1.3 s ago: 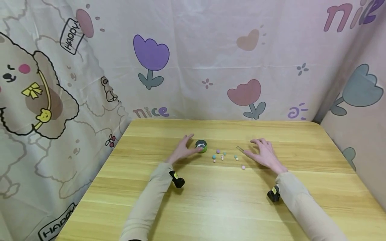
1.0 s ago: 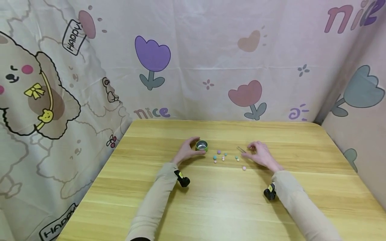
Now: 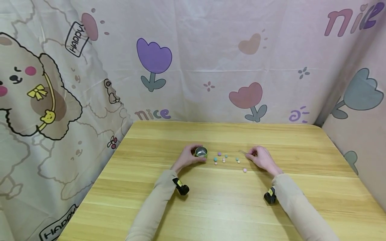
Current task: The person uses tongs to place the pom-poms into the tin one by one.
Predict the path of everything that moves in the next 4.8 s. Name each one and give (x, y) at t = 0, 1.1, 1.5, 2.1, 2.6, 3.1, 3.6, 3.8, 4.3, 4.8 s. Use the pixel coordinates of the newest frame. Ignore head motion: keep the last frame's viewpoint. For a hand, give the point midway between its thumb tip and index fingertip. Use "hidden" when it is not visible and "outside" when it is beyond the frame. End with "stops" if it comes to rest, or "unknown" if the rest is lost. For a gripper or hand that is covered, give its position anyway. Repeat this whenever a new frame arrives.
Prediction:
small green metal tin: (201, 153) (202, 161) stops
thin metal tongs: (245, 153) (246, 161) (247, 161) (246, 162) (245, 161) (240, 158) (229, 156) (224, 156) (215, 156) (212, 156)
small whitish pom-pom: (239, 161) (239, 161) (239, 161) (239, 163) (238, 162) (233, 157) (221, 155) (217, 155) (207, 157) (205, 157)
left hand: (201, 155) (202, 163) stops
right hand: (245, 157) (247, 163) (246, 164) (245, 164) (244, 163) (239, 160) (228, 158) (222, 158) (213, 159) (210, 160)

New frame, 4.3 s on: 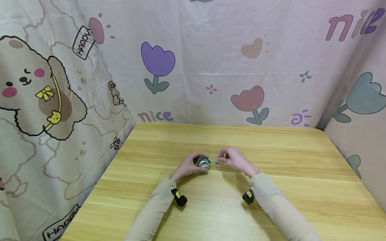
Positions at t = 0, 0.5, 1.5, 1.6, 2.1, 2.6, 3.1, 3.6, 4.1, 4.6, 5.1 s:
thin metal tongs: (217, 158) (214, 158) (229, 157) (232, 157) (242, 158) (244, 158) (246, 160) stops
right hand: (215, 161) (212, 162) (228, 160) (231, 160) (240, 161) (244, 162) stops

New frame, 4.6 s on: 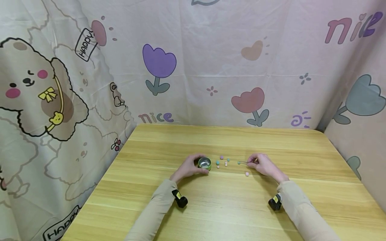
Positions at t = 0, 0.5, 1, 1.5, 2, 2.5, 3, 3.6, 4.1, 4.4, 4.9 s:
thin metal tongs: (246, 163) (246, 163) (246, 162) (244, 162) (241, 162) (234, 161) (227, 161) (217, 161) stops
mint green pom-pom: (239, 163) (239, 163) (239, 163) (236, 162) (233, 162) (227, 161) (219, 161) (209, 162) (207, 161) (207, 162) hidden
right hand: (245, 166) (245, 166) (245, 165) (243, 164) (239, 164) (232, 164) (224, 165) (215, 164) stops

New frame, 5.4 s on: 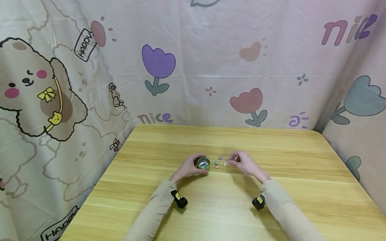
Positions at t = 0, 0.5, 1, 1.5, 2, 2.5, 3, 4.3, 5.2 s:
thin metal tongs: (227, 160) (241, 162) (252, 168) (254, 170) (254, 172) (253, 173) (253, 173) (239, 166) (224, 162)
pink pom-pom: (246, 174) (246, 174) (246, 174) (246, 174) (246, 174) (246, 174) (245, 174) (231, 168) (216, 163)
right hand: (226, 164) (239, 166) (250, 171) (253, 174) (253, 176) (253, 176) (252, 176) (237, 169) (221, 166)

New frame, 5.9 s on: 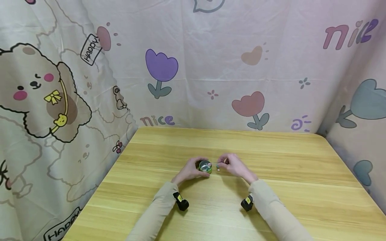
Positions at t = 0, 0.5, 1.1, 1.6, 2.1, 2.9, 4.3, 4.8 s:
thin metal tongs: (217, 163) (216, 163) (222, 163) (229, 165) (234, 166) (234, 168) (232, 167) (231, 166)
right hand: (214, 167) (214, 167) (220, 167) (228, 168) (233, 170) (232, 171) (231, 171) (229, 170)

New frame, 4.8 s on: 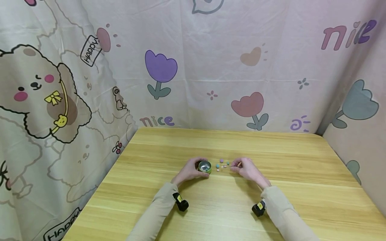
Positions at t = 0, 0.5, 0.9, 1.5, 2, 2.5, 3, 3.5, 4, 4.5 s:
thin metal tongs: (230, 167) (227, 166) (224, 165) (220, 164) (216, 165) (216, 166) (221, 165) (227, 166) (230, 166) (231, 166)
small white pom-pom: (223, 167) (220, 167) (217, 166) (212, 165) (209, 166) hidden hidden hidden hidden hidden
right hand: (228, 170) (226, 170) (223, 169) (217, 168) (216, 169) (215, 170) (219, 169) (225, 169) (229, 170) (230, 169)

